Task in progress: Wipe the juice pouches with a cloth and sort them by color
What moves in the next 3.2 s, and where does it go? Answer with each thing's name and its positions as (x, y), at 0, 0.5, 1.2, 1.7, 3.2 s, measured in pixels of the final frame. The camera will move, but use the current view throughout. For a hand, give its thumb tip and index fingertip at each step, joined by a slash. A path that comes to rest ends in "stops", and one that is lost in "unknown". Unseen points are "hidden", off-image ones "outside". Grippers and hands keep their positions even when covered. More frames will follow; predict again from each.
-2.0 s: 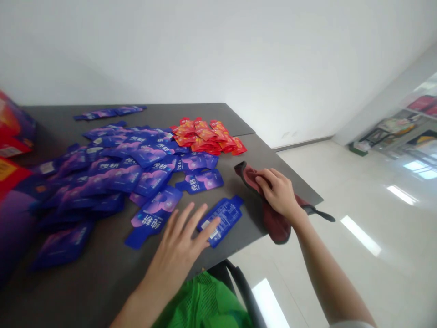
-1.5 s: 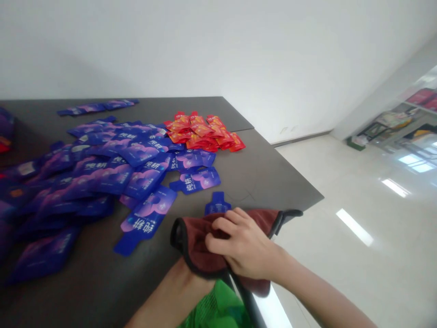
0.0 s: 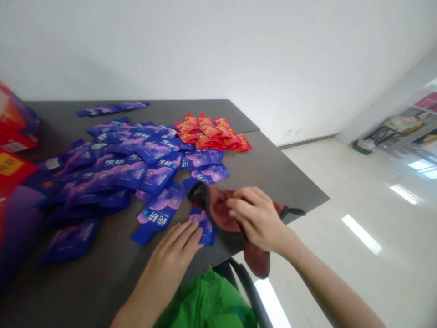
brown cloth with black trim: (242, 221) (238, 215) (235, 232) (250, 198) (260, 209)
purple juice pouch: (203, 226) (212, 229) (213, 221) (210, 226) (150, 156)
left hand: (195, 246)/(204, 236) (201, 256)/(217, 245) (204, 256)/(218, 250) (194, 240)/(192, 238) (117, 155)/(122, 172)
right hand: (229, 213)/(224, 215) (215, 204)/(209, 204) (208, 221)/(202, 222) (246, 173)/(240, 177) (256, 177)/(251, 181)

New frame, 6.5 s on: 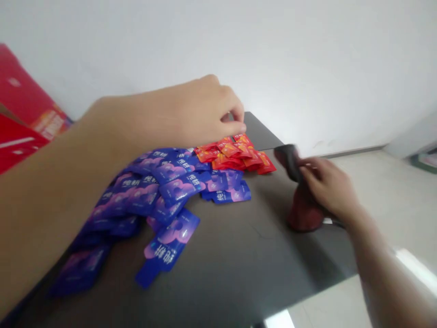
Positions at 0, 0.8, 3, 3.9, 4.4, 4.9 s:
stack of purple juice pouches: hidden hidden (98, 281) (76, 300) outside (96, 292)
left hand: (235, 129)/(224, 128) (194, 193)/(184, 173) (59, 265)/(135, 233) unknown

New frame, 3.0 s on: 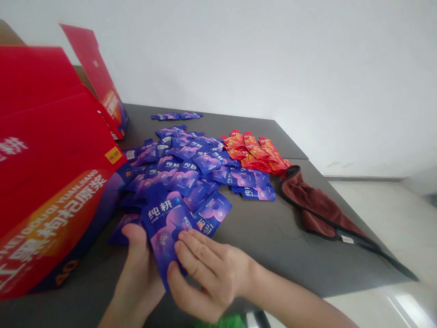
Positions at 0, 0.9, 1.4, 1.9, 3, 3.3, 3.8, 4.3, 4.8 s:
purple juice pouch: (211, 215) (211, 215) (211, 215) (211, 215) (231, 241) (224, 235) (174, 250) (168, 256) (174, 255)
stack of purple juice pouches: (171, 232) (177, 236) (174, 265) (162, 242) (167, 240) (164, 242) (169, 247) (167, 255) (171, 254)
purple juice pouch: (256, 192) (256, 192) (256, 192) (256, 192) (256, 192) (256, 192) (256, 192) (256, 192) (238, 179)
right hand: (171, 280)/(170, 271) (191, 246)/(190, 213) (191, 264)/(179, 268) (194, 248)/(199, 210) (225, 246)/(222, 250) (222, 224)/(219, 212) (174, 222)/(179, 219) (257, 195)/(253, 187) (238, 186)/(230, 175)

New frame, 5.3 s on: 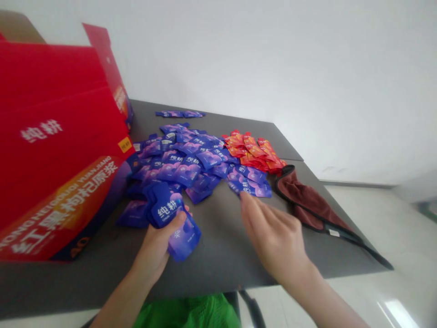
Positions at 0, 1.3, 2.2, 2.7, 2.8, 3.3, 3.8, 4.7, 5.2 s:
stack of purple juice pouches: (173, 221) (187, 250) (206, 217) (197, 225) (195, 227) (194, 238) (200, 224) (203, 229) (199, 223)
purple juice pouch: (240, 183) (197, 243) hidden hidden hidden hidden hidden hidden hidden
left hand: (188, 212)/(180, 201) (208, 244)/(203, 222) (213, 228)/(212, 207) (209, 227)/(204, 217) (207, 223)/(202, 214) (195, 213)/(186, 202) (199, 221)/(194, 203) (223, 250)/(214, 205) (191, 231)/(181, 205)
right hand: (248, 207)/(240, 195) (202, 252)/(205, 221) (200, 232)/(204, 209) (197, 229)/(203, 206) (196, 228)/(203, 202) (203, 214)/(208, 215) (203, 216)/(212, 204) (197, 249)/(209, 217) (212, 211)/(217, 204)

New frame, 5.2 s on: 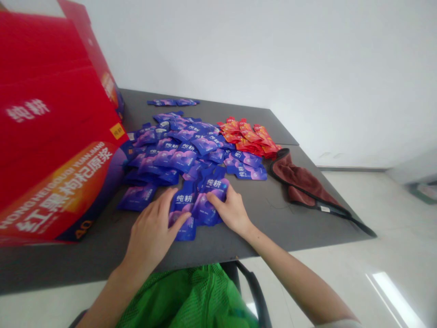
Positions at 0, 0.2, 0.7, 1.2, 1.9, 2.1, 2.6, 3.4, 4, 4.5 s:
stack of purple juice pouches: (198, 204) (198, 206) (204, 206) (203, 216) (204, 214) (203, 214) (201, 214) (195, 211) (185, 208) (184, 215)
left hand: (190, 211)/(179, 188) (182, 216)/(179, 189) (198, 232)/(197, 204) (211, 227)/(218, 203) (203, 232)/(205, 200) (199, 231)/(207, 201) (198, 225)/(203, 196) (221, 222)/(218, 194) (170, 227)/(159, 195) (175, 237)/(165, 200)
right hand: (210, 193)/(214, 187) (210, 194)/(220, 191) (232, 185)/(236, 195) (248, 192)/(254, 193) (221, 214)/(226, 196) (224, 206)/(230, 194) (222, 209)/(223, 201) (245, 205)/(243, 195) (193, 218)/(191, 204) (180, 227)/(190, 200)

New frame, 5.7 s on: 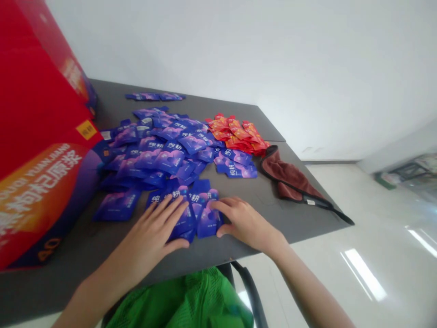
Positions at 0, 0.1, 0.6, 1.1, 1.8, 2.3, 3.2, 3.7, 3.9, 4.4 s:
stack of purple juice pouches: (186, 210) (186, 208) (191, 204) (193, 196) (185, 204) (187, 207) (180, 216) (180, 216) (180, 216) (175, 215)
purple juice pouch: (189, 171) (189, 171) (189, 171) (189, 171) (189, 171) (189, 171) (189, 171) (180, 170) (183, 174) (204, 201)
left hand: (190, 238)/(190, 202) (189, 241)/(189, 208) (193, 234)/(194, 202) (195, 221)/(196, 197) (167, 240)/(183, 213) (182, 219)/(180, 190) (116, 242)/(110, 209) (161, 246)/(167, 230) (163, 243)/(169, 230) (165, 243)/(168, 230)
right hand: (218, 232)/(209, 207) (213, 229)/(206, 214) (230, 215)/(222, 206) (222, 215)/(221, 209) (201, 236)/(190, 232) (193, 214)/(196, 183) (187, 168)/(181, 147) (167, 167)/(155, 156) (171, 169)/(164, 170) (208, 235)/(204, 222)

